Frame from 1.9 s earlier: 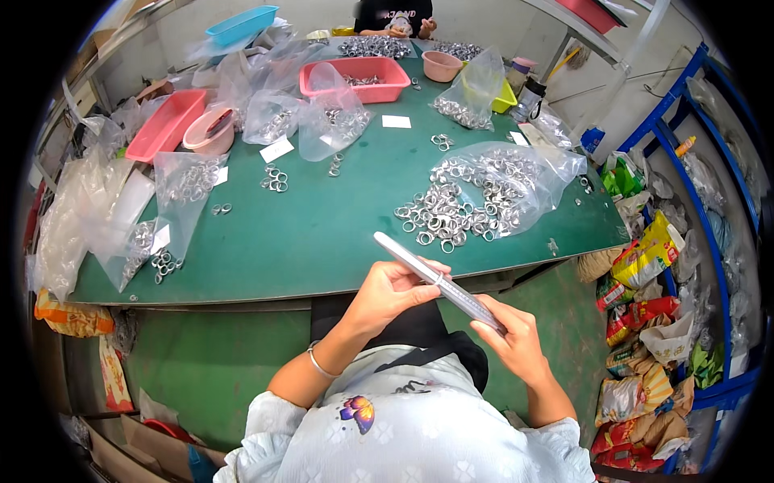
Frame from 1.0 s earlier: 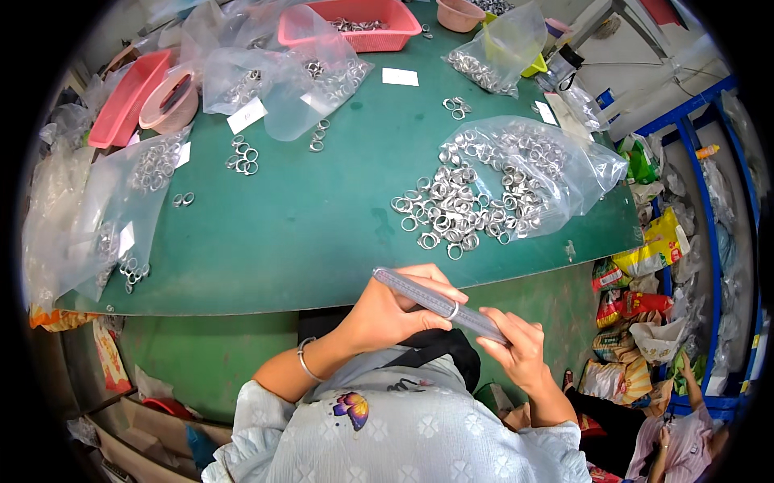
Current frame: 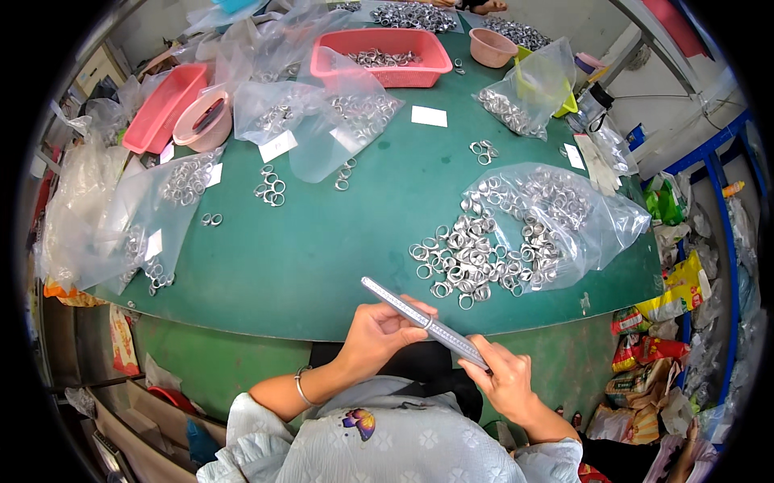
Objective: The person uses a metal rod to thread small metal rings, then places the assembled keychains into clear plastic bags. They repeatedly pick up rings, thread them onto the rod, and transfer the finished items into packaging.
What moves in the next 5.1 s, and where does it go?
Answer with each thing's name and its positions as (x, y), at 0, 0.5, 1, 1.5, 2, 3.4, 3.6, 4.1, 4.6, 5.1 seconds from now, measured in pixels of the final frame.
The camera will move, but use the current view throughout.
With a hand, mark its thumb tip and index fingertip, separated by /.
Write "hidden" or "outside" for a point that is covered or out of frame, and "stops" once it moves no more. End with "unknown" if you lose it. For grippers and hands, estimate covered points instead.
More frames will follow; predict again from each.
tapered metal ring-sizing rod: (426, 324) (426, 324) (426, 330) (438, 315) (431, 327) (423, 306) (418, 306) (394, 311) (395, 321) (379, 325)
silver ring: (429, 324) (432, 325) (435, 331) (439, 317) (433, 330) (411, 310) (405, 312) (389, 316) (395, 326) (378, 324)
left hand: (426, 333)/(433, 313) (429, 336)/(438, 316) (437, 348)/(442, 321) (434, 326)/(441, 310) (430, 340)/(437, 323) (411, 319)/(418, 300) (404, 323)/(409, 302) (391, 323)/(395, 310) (396, 337)/(403, 322) (380, 328)/(386, 315)
right hand: (460, 364)/(470, 339) (461, 362)/(466, 337) (459, 362)/(468, 337) (461, 353)/(470, 329) (457, 358)/(466, 332) (454, 343)/(463, 321) (452, 341)/(458, 321) (438, 338)/(452, 332) (431, 352)/(447, 345) (426, 352)/(441, 340)

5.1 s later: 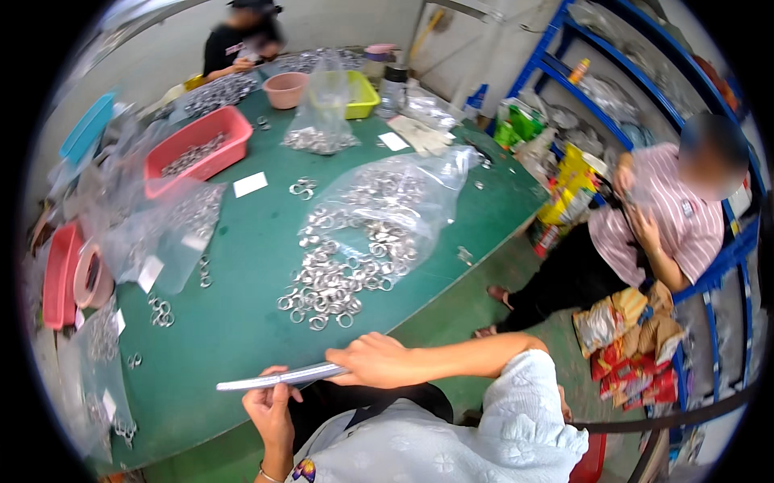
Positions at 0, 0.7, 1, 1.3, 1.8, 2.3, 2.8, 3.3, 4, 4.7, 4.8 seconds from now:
tapered metal ring-sizing rod: (284, 378) (298, 378) (303, 383) (305, 387) (304, 393) (310, 388) (307, 384) (302, 380) stops
silver ring: (281, 378) (293, 379) (296, 382) (297, 387) (299, 393) (305, 388) (300, 386) (295, 381) (292, 380) (294, 388) (294, 388)
left hand: (282, 380)/(284, 368) (299, 389)/(296, 369) (304, 393)/(299, 372) (307, 399)/(299, 377) (309, 408)/(302, 381) (313, 402)/(299, 377) (308, 397)/(302, 376) (299, 391)/(296, 374) (297, 386)/(294, 372) (298, 395)/(291, 377) (298, 394)/(294, 378)
right hand: (335, 380)/(342, 363) (342, 381)/(352, 369) (348, 375)/(353, 363) (352, 379)/(354, 364) (349, 398)/(348, 374) (352, 397)/(349, 374) (351, 392)/(357, 372) (348, 389)/(357, 369) (342, 382)/(354, 367) (339, 399)/(347, 383) (341, 398)/(349, 383)

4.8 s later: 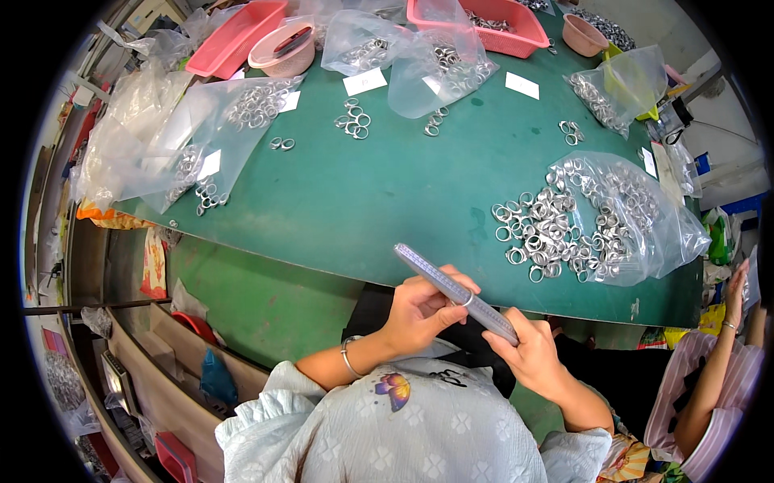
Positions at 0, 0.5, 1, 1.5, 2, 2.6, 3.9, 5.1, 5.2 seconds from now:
tapered metal ring-sizing rod: (457, 293) (464, 278) (457, 281) (458, 330) (453, 333) (461, 316) (496, 288) (523, 280) (526, 280)
silver ring: (468, 299) (469, 284) (466, 287) (429, 305) (395, 320) (446, 307) (331, 222) hidden hidden
left hand: (467, 308)/(476, 291) (465, 299)/(473, 271) (459, 282)/(448, 235) (444, 342)/(440, 324) (400, 340)/(406, 322) (441, 321)/(445, 284) (347, 217)/(352, 209) (444, 196)/(439, 162) (455, 195)/(452, 162)
right hand: (483, 337)/(501, 330) (488, 327)/(505, 319) (492, 322)/(507, 306) (491, 348)/(502, 323) (510, 353)/(525, 334) (503, 345)/(518, 327) (514, 325)/(528, 322) (531, 320)/(540, 320) (532, 319)/(541, 319)

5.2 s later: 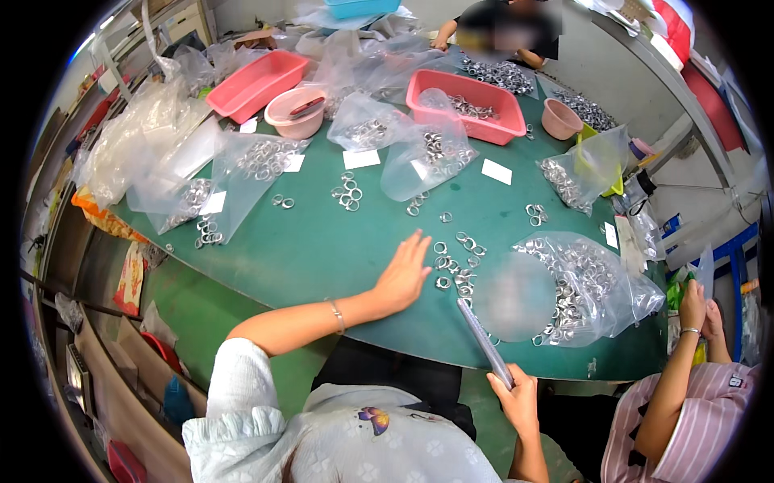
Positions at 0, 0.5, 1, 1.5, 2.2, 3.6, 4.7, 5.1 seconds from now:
tapered metal ring-sizing rod: (485, 343) (506, 333) (522, 334) (531, 332) (484, 334) (430, 358) (486, 338) (487, 340)
silver ring: hidden hidden hidden (522, 258) (450, 277) (467, 369) (409, 271) (394, 217)
left hand: (428, 268)/(428, 238) (479, 262)/(486, 248) (502, 258)/(502, 248) (515, 259)/(518, 252) (446, 288)/(457, 271) (455, 390)/(469, 361) (407, 272)/(416, 269) (396, 223)/(398, 215)
right hand: (490, 377)/(499, 377) (507, 367)/(513, 368) (517, 367)/(521, 369) (522, 368)/(523, 373) (488, 376)/(494, 370) (461, 390)/(475, 369) (495, 373)/(502, 366) (496, 374)/(503, 369)

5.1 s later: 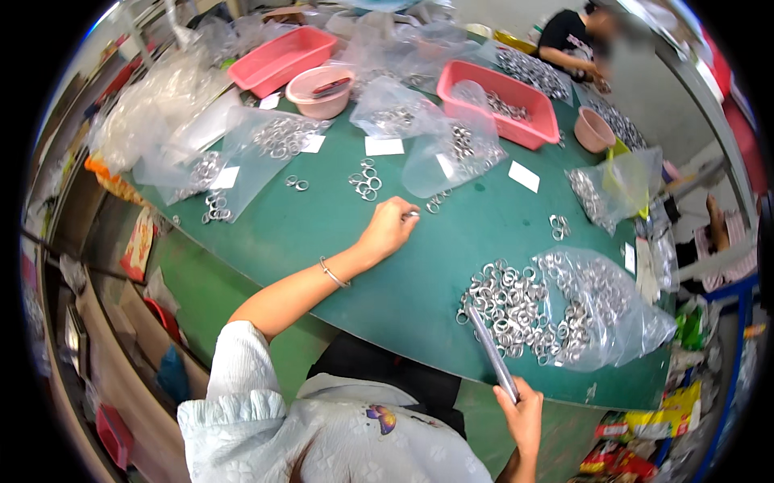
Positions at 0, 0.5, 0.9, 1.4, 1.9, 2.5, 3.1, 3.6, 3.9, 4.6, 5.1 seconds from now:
tapered metal ring-sizing rod: (492, 354) (484, 349) (491, 344) (511, 311) (517, 274) (516, 263) (513, 252) (516, 256) (514, 255) (503, 248) (497, 253)
silver ring: (412, 214) (371, 184) (373, 190) stops
small clear bag full of rings: hidden hidden (368, 73) (368, 73) (368, 73) (368, 73) (368, 73) (368, 73) (368, 77) (375, 67) (391, 45)
clear bag with a few rings: (393, 112) (393, 112) (393, 112) (393, 112) (408, 116) (408, 119) (418, 124) (420, 132) (415, 124) (408, 117) (408, 117)
left hand: (414, 219)/(416, 211) (382, 212)/(385, 200) (393, 222)/(393, 211) (374, 143)/(353, 106) (390, 143)/(402, 134) (379, 119)/(374, 113) (403, 122)/(397, 115) (407, 122)/(397, 116) (403, 104)/(381, 101) (366, 79)/(366, 81) (365, 44)/(374, 42)
right hand: (496, 390)/(504, 385) (488, 385)/(496, 378) (494, 379)/(501, 370) (512, 347)/(512, 347) (518, 312)/(518, 312) (515, 300)/(514, 305) (514, 286)/(516, 296) (513, 288)/(515, 296) (511, 286)/(513, 294) (505, 281)/(503, 286) (497, 290)/(500, 288)

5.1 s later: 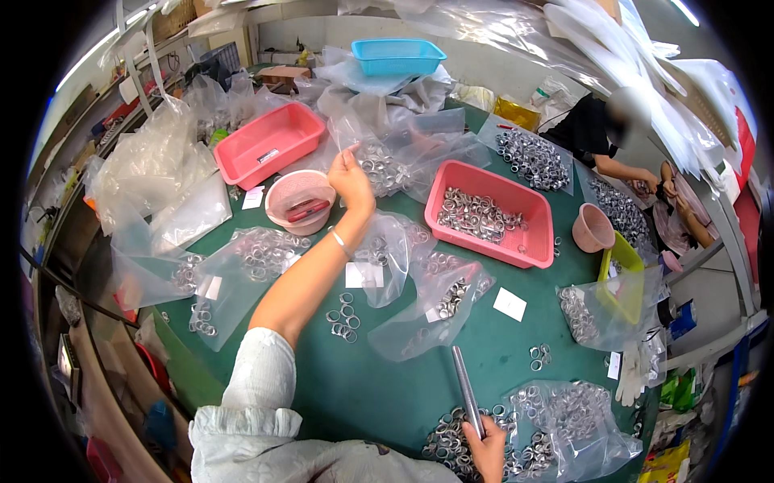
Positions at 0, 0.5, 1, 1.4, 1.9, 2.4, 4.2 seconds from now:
tapered metal ring-sizing rod: (468, 394) (487, 395) (429, 391) (422, 392) (400, 422) stops
small clear bag full of rings: (375, 161) (322, 270) (269, 426) (285, 421) (279, 421) (276, 420) (260, 406)
left hand: (348, 152)/(359, 147) (263, 233)/(291, 217) (252, 369)/(268, 365) (291, 381)/(309, 372) (308, 382)/(318, 369) (296, 393)/(291, 365) (310, 415)/(297, 395)
right hand: (464, 426)/(469, 421) (479, 429)/(487, 421) (427, 408)/(443, 392) (419, 404)/(438, 396) (383, 388)/(396, 363) (333, 363)/(345, 353) (351, 403)/(342, 394)

